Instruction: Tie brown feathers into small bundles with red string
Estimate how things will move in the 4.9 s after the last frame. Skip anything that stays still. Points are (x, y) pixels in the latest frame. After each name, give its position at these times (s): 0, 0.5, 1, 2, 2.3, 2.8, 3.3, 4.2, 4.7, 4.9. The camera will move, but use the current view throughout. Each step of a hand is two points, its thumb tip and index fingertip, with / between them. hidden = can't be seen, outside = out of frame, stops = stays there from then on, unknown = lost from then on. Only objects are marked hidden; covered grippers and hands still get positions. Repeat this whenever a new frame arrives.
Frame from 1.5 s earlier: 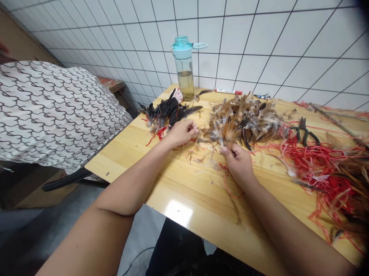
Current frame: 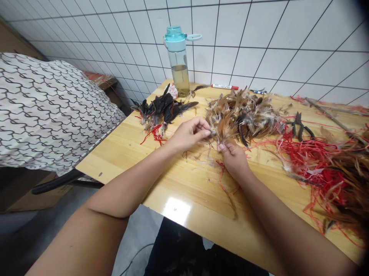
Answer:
small bundle of brown feathers: (224, 131) (227, 131) (227, 132) (223, 132) (224, 132) (223, 131) (224, 132) (218, 129) (217, 128) (212, 126)
left hand: (210, 133)/(208, 131) (187, 128)/(194, 130) (191, 129)/(193, 130) (221, 141)/(212, 141) (220, 143)/(213, 141) (222, 144)/(217, 145) (224, 149)/(212, 147) (223, 145)/(215, 143) (223, 143)/(215, 142) (218, 136)/(210, 142)
right hand: (220, 145)/(219, 152) (221, 143)/(219, 150) (222, 144)/(220, 150) (218, 146)/(220, 155) (215, 147)/(219, 156) (220, 146)/(219, 152) (219, 149)/(214, 152) (213, 148)/(212, 151) (213, 147)/(211, 151) (212, 149)/(211, 148)

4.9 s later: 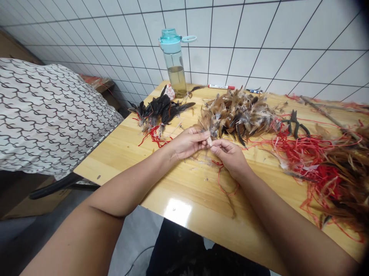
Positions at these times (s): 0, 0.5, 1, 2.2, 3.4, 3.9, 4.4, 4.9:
small bundle of brown feathers: (209, 126) (210, 127) (210, 126) (215, 128) (234, 123) (233, 123) (230, 124) (220, 126)
left hand: (214, 135)/(207, 142) (216, 137)/(210, 145) (215, 135)/(209, 141) (222, 146)/(219, 140) (194, 135)/(197, 137) (199, 129)/(197, 127) (201, 126)/(194, 125) (220, 142)/(212, 142)
right hand: (209, 148)/(208, 147) (209, 149)/(208, 154) (211, 144)/(209, 149) (212, 146)/(214, 153) (225, 136)/(228, 141) (225, 136)/(225, 143) (223, 137)/(224, 145) (217, 142)/(215, 148)

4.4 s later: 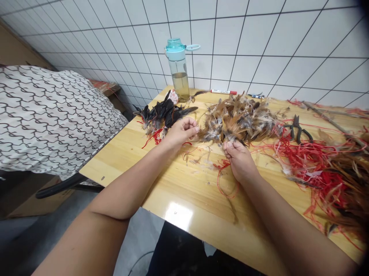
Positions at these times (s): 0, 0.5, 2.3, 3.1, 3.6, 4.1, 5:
small bundle of brown feathers: (232, 129) (222, 131) (228, 132) (220, 134) (216, 136) (216, 136) (224, 132)
left hand: (204, 130)/(196, 129) (222, 146)/(213, 146) (201, 139)/(205, 139) (206, 145)/(207, 149) (208, 146)/(208, 149) (210, 147)/(208, 148) (210, 141)/(211, 142)
right hand: (225, 141)/(226, 149) (219, 146)/(217, 152) (222, 145)/(220, 151) (219, 149)/(217, 156) (216, 152)/(219, 160) (214, 152)/(219, 159) (220, 147)/(219, 154)

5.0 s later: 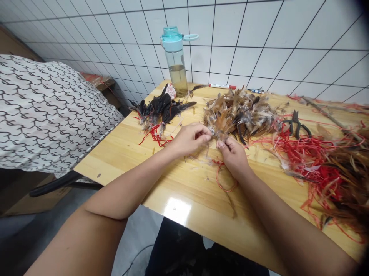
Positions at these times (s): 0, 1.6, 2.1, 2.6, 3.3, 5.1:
small bundle of brown feathers: (223, 127) (225, 126) (247, 120) (239, 121) (228, 126) hidden
left hand: (209, 137)/(210, 137) (214, 143)/(215, 142) (211, 145)/(214, 144) (221, 140)/(219, 142) (212, 136)/(212, 138) (197, 124)/(200, 124)
right hand: (219, 142)/(218, 149) (222, 140)/(221, 146) (237, 132)/(234, 139) (235, 133)/(230, 140) (225, 139)/(222, 146) unknown

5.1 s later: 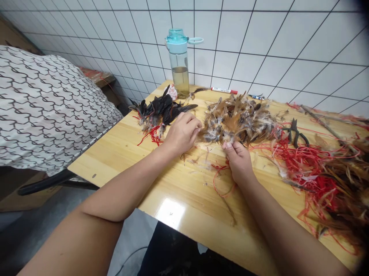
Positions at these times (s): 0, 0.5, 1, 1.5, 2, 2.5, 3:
small bundle of brown feathers: hidden hidden (230, 129) (225, 133) (223, 132) (226, 130) (220, 132)
left hand: (198, 128)/(201, 128) (209, 141)/(211, 138) (206, 139)/(207, 140) (214, 143)/(211, 145) (217, 147)/(212, 147) (209, 132)/(211, 128) (221, 147)/(216, 150)

